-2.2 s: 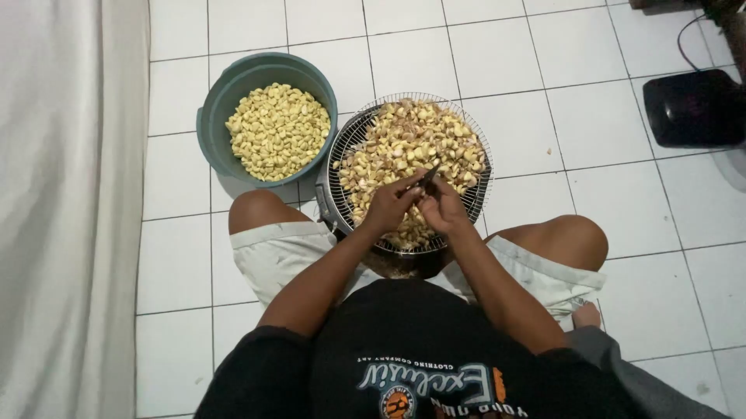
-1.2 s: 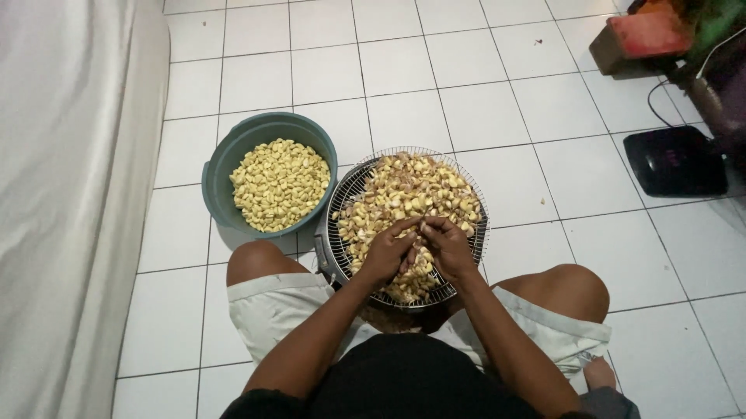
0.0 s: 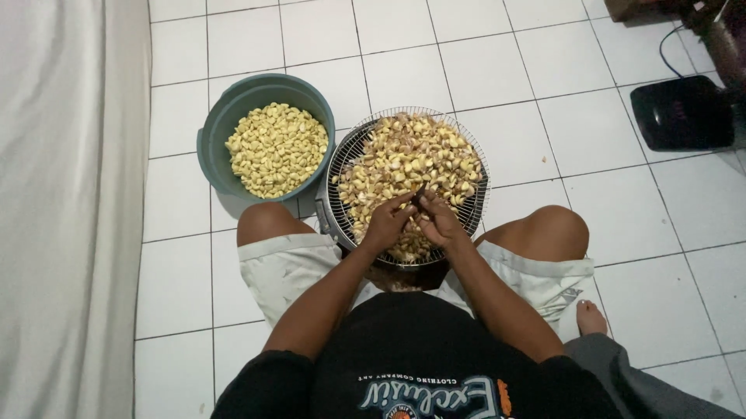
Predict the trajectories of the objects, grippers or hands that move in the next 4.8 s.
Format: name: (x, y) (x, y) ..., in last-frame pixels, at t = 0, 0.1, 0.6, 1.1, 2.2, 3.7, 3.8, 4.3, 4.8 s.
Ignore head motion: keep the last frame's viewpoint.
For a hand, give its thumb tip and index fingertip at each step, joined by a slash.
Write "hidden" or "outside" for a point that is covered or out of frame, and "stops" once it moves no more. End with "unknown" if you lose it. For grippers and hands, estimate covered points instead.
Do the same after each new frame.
garlic clove: (420, 207) (419, 208) (419, 199) (424, 191) (421, 196) (427, 219) (428, 218) (428, 216) (419, 203)
right hand: (421, 198)/(422, 194) (419, 199)/(420, 193) (417, 202)/(420, 183) (459, 175)/(423, 170) (422, 199)/(420, 180) (421, 200)/(416, 198) (422, 202)/(418, 201) (420, 222)/(416, 205) (421, 194)/(418, 199)

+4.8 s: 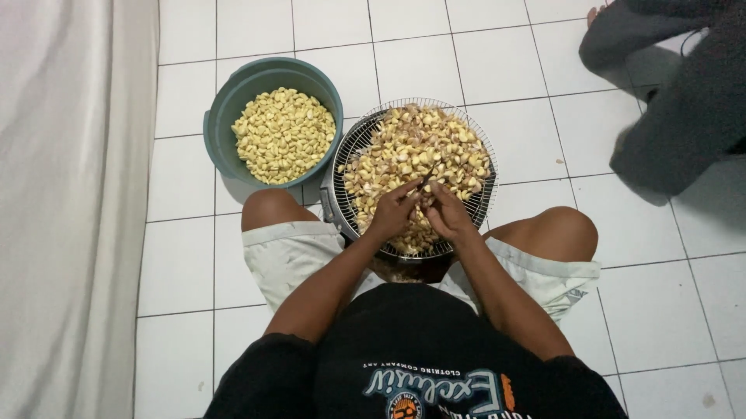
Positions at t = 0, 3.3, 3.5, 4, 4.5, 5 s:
small dark paring knife: (422, 184) hidden hidden (372, 193) (381, 191) (409, 192)
left hand: (417, 194)/(419, 180) (367, 224)/(370, 220) (366, 222)/(365, 219) (383, 198)/(386, 194) (395, 191)/(395, 187) (409, 195)/(410, 181)
right hand: (429, 181)/(426, 186) (586, 111)/(561, 107) (450, 178)/(452, 180) (436, 220)/(435, 218) (411, 196)/(410, 191) (420, 186)/(417, 188)

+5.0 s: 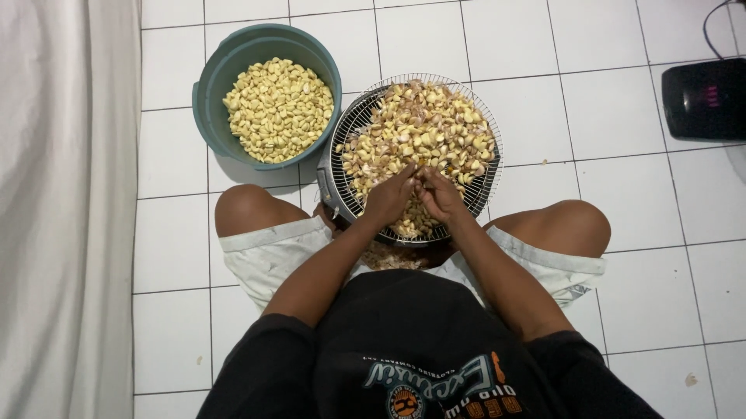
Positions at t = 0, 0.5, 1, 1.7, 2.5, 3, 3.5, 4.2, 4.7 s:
left hand: (412, 180)/(412, 164) (420, 184)/(418, 161) (421, 180)/(421, 159) (419, 183)/(422, 166) (413, 175)/(413, 165) (411, 171)/(413, 165) (396, 182)/(393, 175) (418, 189)/(419, 168) (416, 185)/(419, 167)
right hand: (423, 169)/(419, 171) (425, 172)/(421, 166) (426, 169)/(422, 160) (427, 169)/(422, 166) (419, 172)/(419, 164) (421, 174)/(422, 167) (439, 163)/(426, 163) (431, 167)/(429, 167) (426, 172)/(422, 171)

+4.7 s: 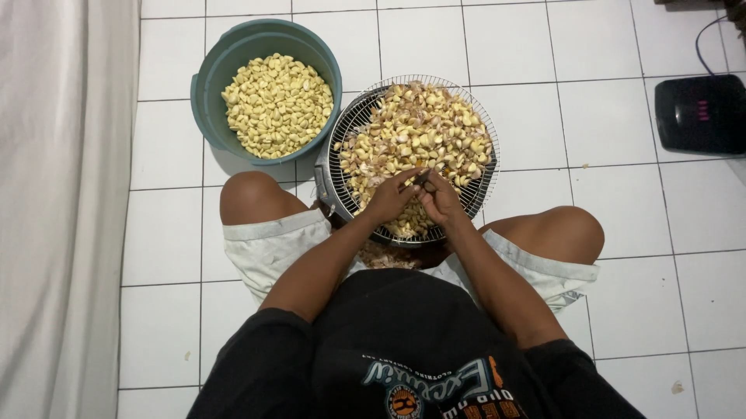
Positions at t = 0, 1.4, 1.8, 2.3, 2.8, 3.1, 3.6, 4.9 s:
small dark paring knife: (417, 182) (403, 172) hidden hidden hidden hidden hidden (417, 184)
small handful of garlic cloves: (424, 191) (414, 180) (417, 178) hidden hidden hidden (430, 197) (426, 195)
left hand: (416, 185)/(420, 167) (402, 176)/(405, 163) (409, 184)/(413, 173) (390, 180)/(379, 167) (400, 225)/(398, 225) (400, 222)/(403, 218) (409, 182)/(405, 165) (415, 190)/(419, 173)
right hand: (426, 173)/(422, 171) (417, 181)/(413, 172) (418, 176)/(417, 173) (419, 190)/(414, 186) (424, 218)/(425, 217) (434, 213)/(435, 211) (426, 179)/(423, 176) (425, 175)/(419, 174)

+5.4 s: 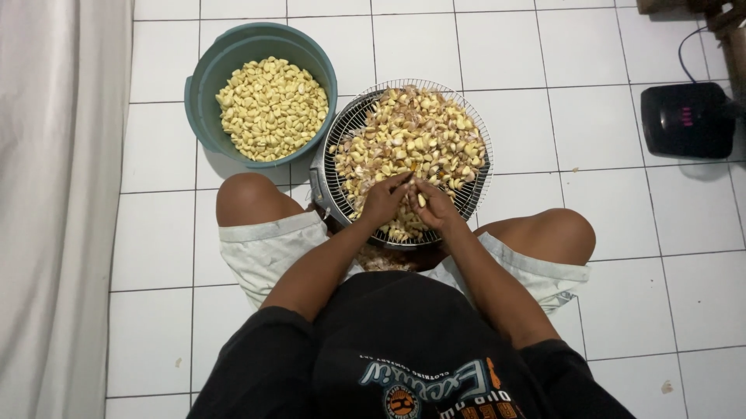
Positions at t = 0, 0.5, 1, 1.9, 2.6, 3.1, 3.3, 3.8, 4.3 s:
small handful of garlic cloves: (421, 199) (419, 196) (419, 195) (421, 192) (418, 184) (422, 196) stops

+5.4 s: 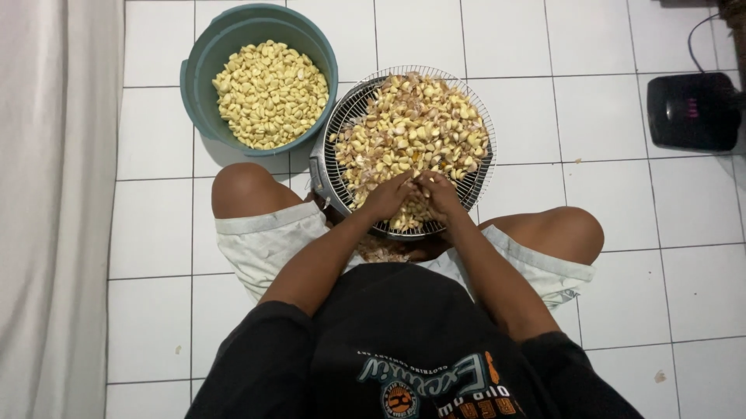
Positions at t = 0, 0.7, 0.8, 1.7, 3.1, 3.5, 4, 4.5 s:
small dark paring knife: hidden (419, 178) (419, 177) (406, 166) hidden hidden (418, 184) (408, 170)
left hand: (409, 181)/(411, 168) (416, 184)/(416, 163) (416, 183)/(417, 163) (406, 170)/(409, 156) (395, 204)/(399, 193) (415, 191)/(419, 176) (417, 189)/(423, 171) (410, 176)/(415, 162)
right hand: (417, 176)/(416, 175) (424, 171)/(422, 170) (423, 172)/(422, 171) (418, 176)/(423, 167) (426, 212)/(428, 213) (424, 181)/(420, 176) (422, 181)/(420, 179) (419, 179)/(417, 167)

